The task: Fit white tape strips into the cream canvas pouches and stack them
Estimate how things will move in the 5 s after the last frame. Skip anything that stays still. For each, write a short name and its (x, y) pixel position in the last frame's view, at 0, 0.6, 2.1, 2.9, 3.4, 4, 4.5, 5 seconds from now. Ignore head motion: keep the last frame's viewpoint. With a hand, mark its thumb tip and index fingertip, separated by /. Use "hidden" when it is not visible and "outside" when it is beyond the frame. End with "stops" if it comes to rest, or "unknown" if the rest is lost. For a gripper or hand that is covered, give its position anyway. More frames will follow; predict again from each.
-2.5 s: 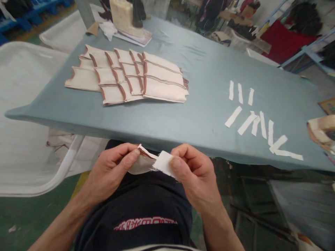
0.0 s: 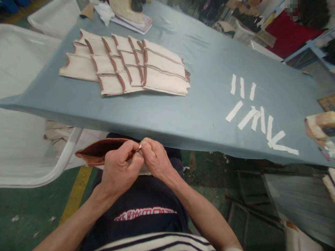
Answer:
cream canvas pouch with brown lining: (113, 155) (122, 182) (124, 179) (132, 175) (137, 173) (127, 186) (129, 188) (135, 191)
white tape strip: hidden (144, 188) (130, 202) (146, 201) (148, 192) (144, 219) (148, 204) (153, 217)
left hand: (137, 152)/(141, 157) (131, 154)/(133, 166) unknown
right hand: (138, 141)/(144, 154) (124, 165)/(124, 140) (118, 161)/(146, 165) (140, 155)/(151, 172) (147, 165)/(151, 163) (133, 185)/(154, 178) (142, 177)/(157, 175) (138, 173)/(170, 183)

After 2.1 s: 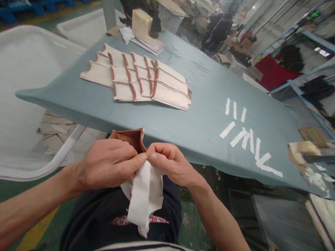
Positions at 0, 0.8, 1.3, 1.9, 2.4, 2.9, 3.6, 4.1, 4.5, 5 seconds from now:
cream canvas pouch with brown lining: (136, 173) (142, 171) (145, 171) (140, 178) (140, 181) (146, 183) (140, 185) (136, 181) (135, 185) (137, 174)
white tape strip: (140, 193) (152, 195) (153, 189) (153, 206) (156, 196) (160, 206) (187, 168) hidden hidden hidden
right hand: (138, 156)/(152, 165) (153, 154)/(159, 170) (155, 164)/(158, 163) (148, 176)/(162, 175) (156, 170)/(162, 174) (154, 166)/(174, 181) (186, 141)/(186, 155) (156, 153)/(156, 157) (152, 149)/(154, 155) (142, 157)/(150, 160)

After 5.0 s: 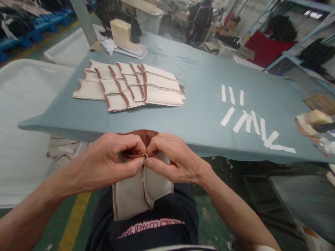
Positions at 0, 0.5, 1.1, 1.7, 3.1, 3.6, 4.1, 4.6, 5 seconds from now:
cream canvas pouch with brown lining: (140, 180) (139, 183) (147, 181) (151, 184) (151, 183) (147, 182) stops
left hand: (138, 156)/(134, 166) (135, 159)/(139, 166) (132, 156)/(129, 161) (139, 153)/(136, 167) (147, 154)/(144, 162) (143, 155)/(137, 161) (136, 150)/(138, 158) unknown
right hand: (142, 162)/(151, 163) (145, 160)/(148, 164) (143, 160)/(150, 162) (144, 155)/(141, 159) (150, 159)/(152, 157) (140, 160)/(146, 159) (136, 161)/(146, 158) (138, 158)/(149, 156) (145, 157)/(152, 160)

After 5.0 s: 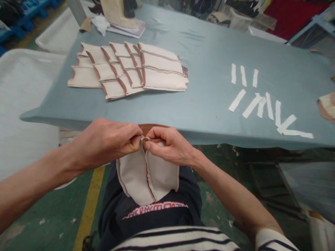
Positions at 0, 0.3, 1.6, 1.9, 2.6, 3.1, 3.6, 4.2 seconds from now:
cream canvas pouch with brown lining: (147, 169) (148, 169) (139, 175) (141, 171) (156, 156) (155, 160) (149, 166) (134, 185)
left hand: (134, 134)/(131, 143) (137, 143)/(133, 151) (129, 150)/(122, 162) (125, 144)/(123, 158) (117, 142)/(153, 149) (141, 146)/(148, 149) (142, 148)/(142, 158) (125, 162)/(122, 172)
right hand: (143, 145)/(151, 148) (144, 150)/(152, 151) (139, 159)/(144, 163) (140, 149)/(144, 152) (151, 146)/(159, 146) (161, 148)/(161, 153) (158, 152)/(158, 159) (150, 165)/(160, 165)

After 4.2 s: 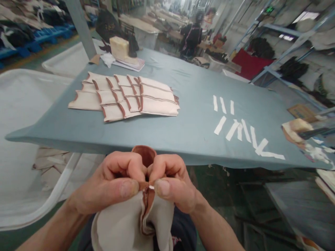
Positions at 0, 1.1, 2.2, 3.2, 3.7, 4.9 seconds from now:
cream canvas pouch with brown lining: (136, 213) (152, 206) (149, 209) (131, 207) (129, 202) (132, 204)
left hand: (132, 190)/(122, 199) (147, 175)/(129, 197) (167, 180)/(151, 196) (143, 179)/(127, 178) (135, 168)/(132, 180) unknown
right hand: (151, 192)/(157, 191) (134, 193)/(163, 189) (153, 187)/(164, 177) (157, 153)/(160, 160) (153, 163)/(153, 164) (132, 179)/(145, 177)

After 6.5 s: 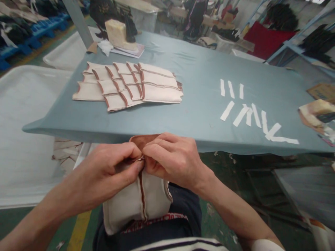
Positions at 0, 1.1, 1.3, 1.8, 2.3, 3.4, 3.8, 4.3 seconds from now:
cream canvas pouch with brown lining: (137, 192) (138, 176) (144, 173) (143, 180) (134, 186) (144, 174) (142, 173) (136, 174)
left hand: (140, 160)/(133, 172) (129, 145)/(124, 159) unknown
right hand: (146, 152)/(146, 164) (141, 155)/(147, 155) (140, 153)/(149, 154) (154, 151)/(154, 159) (154, 152)/(156, 162) (169, 145)/(196, 157) (165, 135)/(167, 145) (157, 140)/(156, 144)

